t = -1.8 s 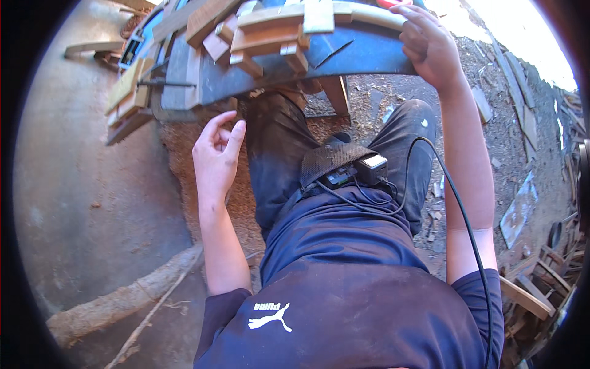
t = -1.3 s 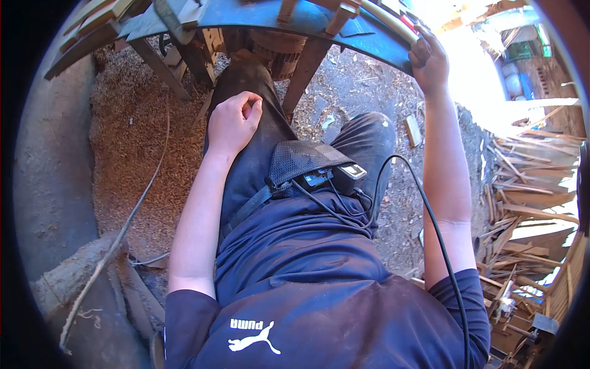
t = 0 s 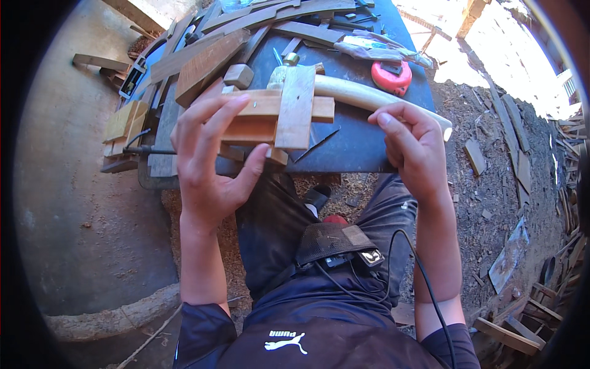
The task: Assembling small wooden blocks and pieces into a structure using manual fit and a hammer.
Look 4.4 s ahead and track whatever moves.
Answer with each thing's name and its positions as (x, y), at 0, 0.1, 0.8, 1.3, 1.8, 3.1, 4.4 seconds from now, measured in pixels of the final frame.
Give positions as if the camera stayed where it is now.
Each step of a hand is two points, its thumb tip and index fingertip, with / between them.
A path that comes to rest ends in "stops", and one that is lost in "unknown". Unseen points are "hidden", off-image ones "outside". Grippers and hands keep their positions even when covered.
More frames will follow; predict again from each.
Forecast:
miniature wooden chair: (258, 125) (257, 128) (265, 115) (274, 118) (276, 125) (264, 162) (259, 133)
thin flat wooden slat: (295, 107) (295, 110) (309, 106) (331, 109) (334, 114) (320, 143) (318, 137)
left hand: (251, 140)/(237, 105) (269, 139)/(265, 96) (294, 123)/(295, 100) (302, 141)/(285, 94) (251, 157)/(207, 107) (213, 207)/(199, 122) (318, 182)/(309, 175)
right hand: (381, 118)/(371, 123) (377, 124)/(369, 127) (335, 122)/(304, 105) (345, 130)/(319, 112) (339, 131)/(326, 113) (331, 149)/(320, 126) (320, 172)/(326, 147)

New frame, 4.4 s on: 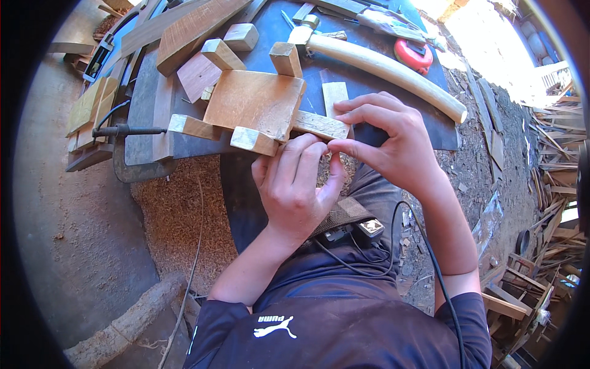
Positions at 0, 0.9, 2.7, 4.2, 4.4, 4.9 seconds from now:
miniature wooden chair: (256, 103) (247, 96) (250, 126) (250, 99) (257, 98) (264, 91)
thin flat wooden slat: (336, 107) (314, 119) (321, 137) (318, 110) (317, 109) (313, 115)
left hand: (331, 157)/(326, 149) (309, 155)/(279, 137) (325, 198)/(298, 170) (329, 166)/(312, 127) (332, 161)/(315, 125) (336, 156)/(323, 120)
right hand: (339, 145)/(346, 119) (318, 152)/(333, 127) (332, 159)/(341, 128) (328, 139)/(340, 116) (331, 141)/(344, 118) (367, 27)/(362, 24)

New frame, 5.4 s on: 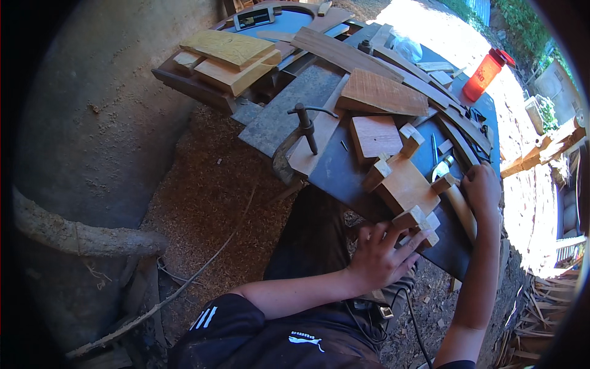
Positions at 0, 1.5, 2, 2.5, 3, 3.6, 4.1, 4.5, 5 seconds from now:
miniature wooden chair: (407, 188) (390, 176) (391, 176) (400, 179) stops
claw hammer with wooden handle: (460, 205) (460, 205) (460, 205) (460, 205) (460, 205) (460, 208) (500, 238) (476, 248) (466, 247)
left hand: (414, 257)/(426, 230) (411, 250)/(415, 220) (410, 253)/(415, 222) (417, 250)/(427, 226) (422, 226)/(432, 201) (423, 227)/(427, 204) (422, 226)/(424, 212) stops
right hand: (465, 180)/(468, 179) (435, 226)/(437, 218) (432, 226)/(435, 220) (433, 226)/(436, 221) (431, 227)/(434, 221) (448, 200)/(456, 176) (494, 237)/(499, 211) (469, 255)/(479, 218) (460, 256)/(470, 220)

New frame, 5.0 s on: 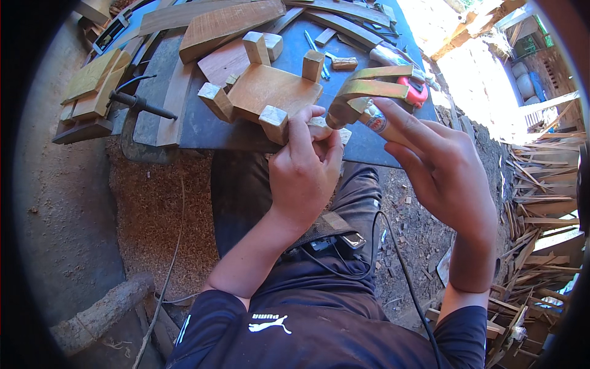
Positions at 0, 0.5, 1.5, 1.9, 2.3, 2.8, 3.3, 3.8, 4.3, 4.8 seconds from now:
claw hammer with wooden handle: (396, 135) (399, 132) (411, 132) (413, 134) (416, 171) (414, 163) (423, 162) (431, 142) (413, 156) (394, 149)
small metal nail: hidden hidden hidden (324, 128) (339, 116) (336, 120) (334, 124) (337, 125) (343, 127) hidden
left hand: (332, 135)/(317, 112) (334, 132)/(300, 91) (337, 128)/(321, 109) (263, 151)/(225, 126) (262, 134)/(231, 91) (249, 113)/(238, 71) (241, 116)/(243, 75) (238, 111)/(245, 78) (230, 115)/(210, 87) (338, 132)/(313, 97)
right hand: (393, 149)/(376, 97) (398, 148)/(382, 95) (410, 143)/(402, 97) (407, 139)/(410, 113) (411, 176)/(418, 130) (407, 169)/(413, 126) (415, 172)/(424, 122) (420, 155)/(429, 99) (405, 166)/(407, 113) (392, 163)/(389, 108)

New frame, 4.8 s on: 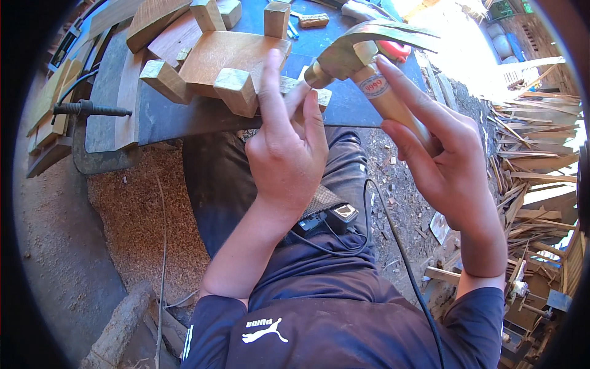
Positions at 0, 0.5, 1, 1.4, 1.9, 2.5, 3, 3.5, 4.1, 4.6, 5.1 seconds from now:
claw hammer with wooden handle: (392, 109) (391, 103) (420, 88) (426, 86) (396, 103) (393, 105) (423, 94) (390, 112) (388, 112) (469, 108) (403, 100)
small metal nail: hidden hidden hidden hidden hidden hidden (320, 87) hidden hidden (320, 89) (308, 98)
left hand: (319, 95)/(285, 57) (316, 87)/(286, 54) (315, 90)/(287, 56) (318, 89)/(287, 51) (329, 133)/(310, 103) (331, 124)/(337, 104) (328, 124)/(335, 105) (326, 127)/(334, 108) (328, 126)/(337, 107) (328, 125)/(337, 102) (325, 133)/(330, 108)
right hand: (388, 125)/(381, 60) (389, 120)/(379, 56) (420, 109)/(414, 45) (408, 112)/(402, 48) (396, 122)/(377, 56) (403, 118)/(385, 51) (423, 113)/(423, 54) (408, 124)/(399, 68) (406, 128)/(404, 71) (412, 119)/(420, 56) (396, 118)/(389, 58)

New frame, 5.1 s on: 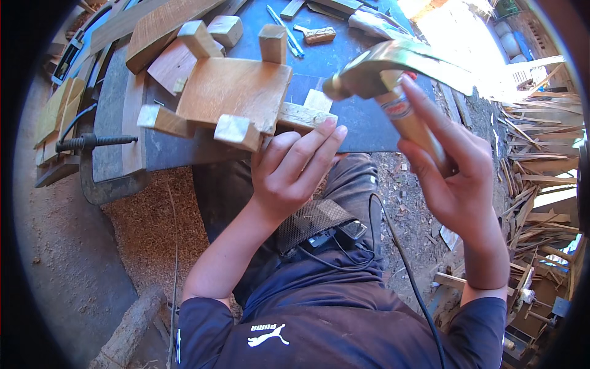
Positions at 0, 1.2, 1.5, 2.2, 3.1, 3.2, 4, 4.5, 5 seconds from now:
miniature wooden chair: (234, 94) (223, 112) (225, 106) (256, 101) (299, 23) (300, 22) (263, 65) (254, 69) (251, 69)
thin flat wooden slat: (316, 105) (304, 142) (301, 140) (301, 140) (301, 140) (301, 140) (294, 127) (289, 131) (289, 131)
claw hammer with wooden handle: (412, 129) (404, 84) stops
small metal nail: (315, 120) (284, 170) (285, 156) (333, 134) (386, 92) (386, 92) (306, 122) (292, 123) (287, 129)
left hand: (334, 155)/(338, 131) (278, 190)/(275, 172) (274, 182)/(270, 161) (270, 164)/(212, 136) (306, 146)/(263, 70) (307, 152)/(270, 81) (283, 145)/(271, 116) (270, 155)/(261, 123) (265, 163)/(257, 127)
right hand: (404, 146)/(398, 84) (323, 153)/(308, 126) (327, 163)/(315, 139) (334, 155)/(337, 136) (371, 119)/(386, 91) (369, 119)/(383, 91) (308, 150)/(328, 132) (294, 157)/(314, 134) (297, 160)/(313, 137)

